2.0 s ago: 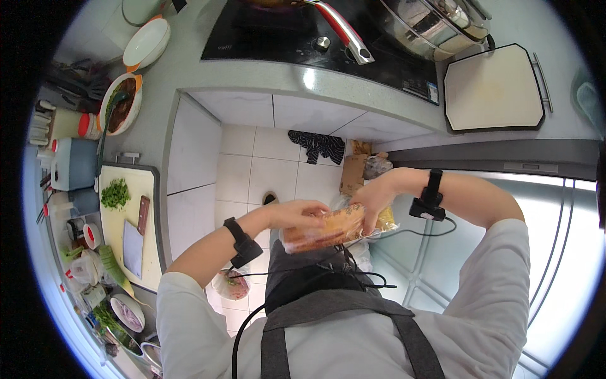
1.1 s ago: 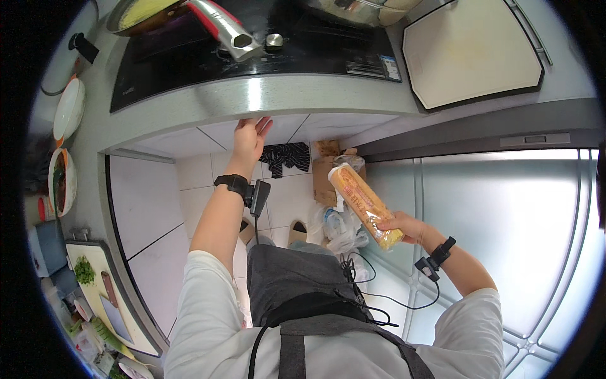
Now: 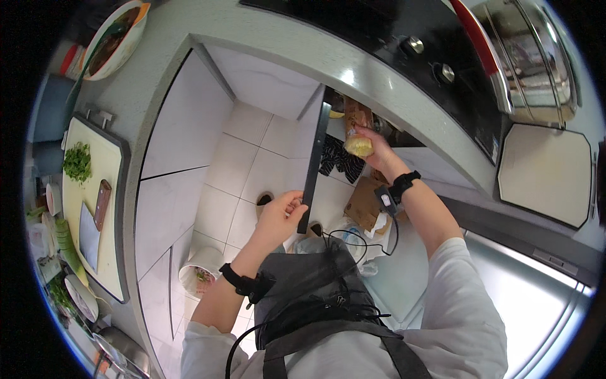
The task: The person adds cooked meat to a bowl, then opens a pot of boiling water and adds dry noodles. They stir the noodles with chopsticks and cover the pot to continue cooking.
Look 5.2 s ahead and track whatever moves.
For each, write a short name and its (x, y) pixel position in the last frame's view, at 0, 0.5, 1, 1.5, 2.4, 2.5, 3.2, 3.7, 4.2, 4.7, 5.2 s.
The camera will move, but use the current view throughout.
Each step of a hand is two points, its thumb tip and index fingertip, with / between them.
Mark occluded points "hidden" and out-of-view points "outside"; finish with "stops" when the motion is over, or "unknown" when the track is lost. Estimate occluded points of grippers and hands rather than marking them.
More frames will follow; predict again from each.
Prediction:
white cabinet door with dark edge: (311, 159) (309, 156) (307, 155) (319, 157) (337, 124) stops
left hand: (304, 208)/(303, 197) (281, 207)/(278, 195) (280, 207)/(278, 195) (326, 206)/(317, 201) (66, 232)/(66, 210) (43, 218)/(44, 205) unknown
right hand: (358, 127)/(351, 130) (356, 85)/(351, 82) (355, 84)/(352, 79) (374, 174)/(372, 177) (319, 268)/(306, 259) (304, 255)/(292, 247) (165, 165)/(166, 160) (136, 157)/(144, 156) (51, 175)/(58, 158) unknown

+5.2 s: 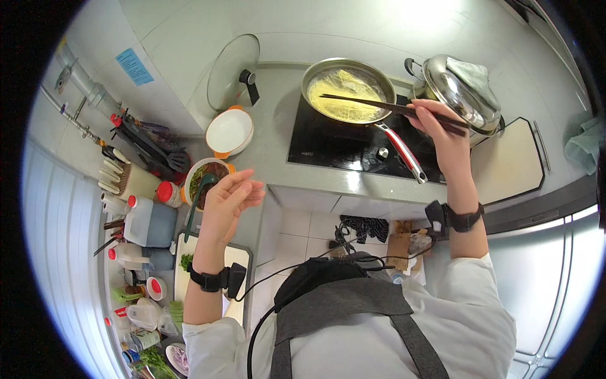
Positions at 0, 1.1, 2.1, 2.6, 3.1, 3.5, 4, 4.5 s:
pair of dark chopsticks: (393, 107) (370, 67) (341, 71) (378, 87) (368, 103) (357, 106) (355, 103) (368, 107)
left hand: (247, 184)/(252, 171) (189, 232)/(191, 221) (186, 229)/(188, 218) (183, 230)/(184, 219) (184, 234)/(185, 222) stops
right hand: (423, 109)/(415, 103) (374, 56)/(374, 59) (346, 65)/(345, 64) (387, 79)/(386, 78) (385, 97)/(383, 97) (371, 100)/(368, 102) (371, 95)/(369, 96) (375, 97)/(377, 97)

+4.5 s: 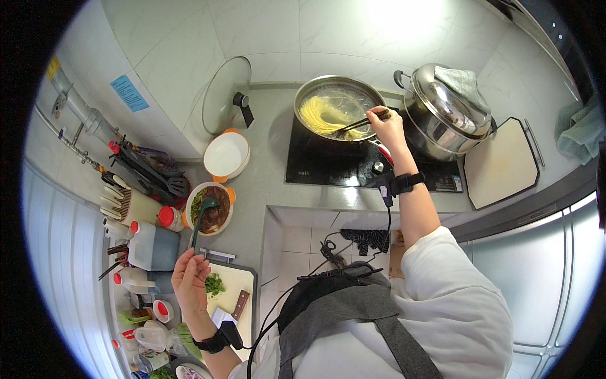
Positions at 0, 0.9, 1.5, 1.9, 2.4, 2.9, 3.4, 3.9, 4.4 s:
pair of dark chopsticks: (360, 123) (365, 124) (344, 109) (352, 122) (371, 116) (339, 104) (358, 114) (369, 115) (337, 98)
left hand: (191, 261)/(191, 250) (184, 262)/(183, 251) (182, 270)/(182, 259) (183, 266)/(182, 255) (190, 265)/(189, 256) (186, 271)/(185, 262) (174, 253)/(174, 245) (167, 249)/(168, 240) (164, 260)/(163, 251)
right hand: (367, 114)/(368, 114) (370, 106)/(370, 108) (348, 103)/(347, 103) (356, 115)/(356, 115) (371, 112)/(371, 110) (346, 94)/(342, 94) (361, 99)/(361, 103) (372, 101)/(374, 105) (343, 89)/(341, 91)

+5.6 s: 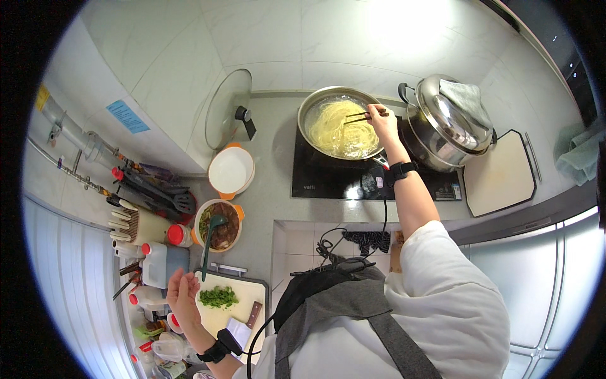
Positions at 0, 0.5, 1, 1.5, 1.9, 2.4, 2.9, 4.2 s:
pair of dark chopsticks: (365, 117) (368, 102) (351, 117) (387, 127) (375, 112) (394, 123) (390, 151) (370, 130)
left hand: (182, 278)/(180, 269) (181, 290)/(179, 281) (181, 291)/(179, 282) (182, 285)/(180, 276) (182, 288)/(180, 279) (183, 287)/(181, 277) (195, 289)/(193, 280) (192, 299)/(190, 291)
right hand: (368, 106)/(367, 108) (375, 95)/(373, 95) (356, 102)/(356, 107) (388, 108)/(391, 111) (381, 104)/(379, 103) (405, 115)/(402, 115) (400, 148)/(397, 148) (381, 124)/(376, 123)

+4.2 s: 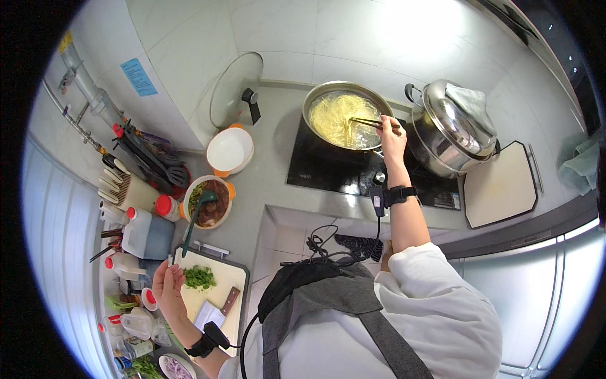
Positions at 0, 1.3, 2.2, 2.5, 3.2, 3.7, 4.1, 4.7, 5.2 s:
pair of dark chopsticks: (373, 123) (385, 120) (366, 118) (357, 99) (371, 111) (347, 119) (348, 125) (339, 112) (347, 103)
bunch of yellow noodles: (342, 119) (346, 117) (342, 114) (340, 112) (344, 113) (346, 108) (349, 109) (344, 113) (344, 115)
right hand: (385, 118)/(380, 117) (388, 114)/(389, 114) (370, 107)/(370, 109) (363, 91)/(363, 93) (369, 105)/(371, 106) (348, 113)/(348, 113) (351, 119)/(351, 119) (342, 103)/(342, 105) (349, 97)/(351, 98)

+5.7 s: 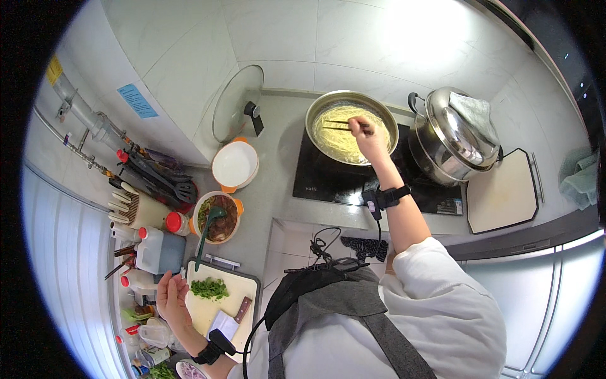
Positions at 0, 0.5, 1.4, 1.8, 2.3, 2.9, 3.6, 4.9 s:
pair of dark chopsticks: (346, 126) (343, 130) (348, 130) (361, 139) (370, 139) (370, 144) (366, 142) (353, 146)
right hand: (352, 122)/(351, 122) (342, 129)/(342, 127) (351, 124)/(352, 123) (363, 133)/(363, 132) (377, 131)/(377, 132) (372, 137)/(372, 137) (368, 140)/(369, 137) (358, 142)/(357, 140)

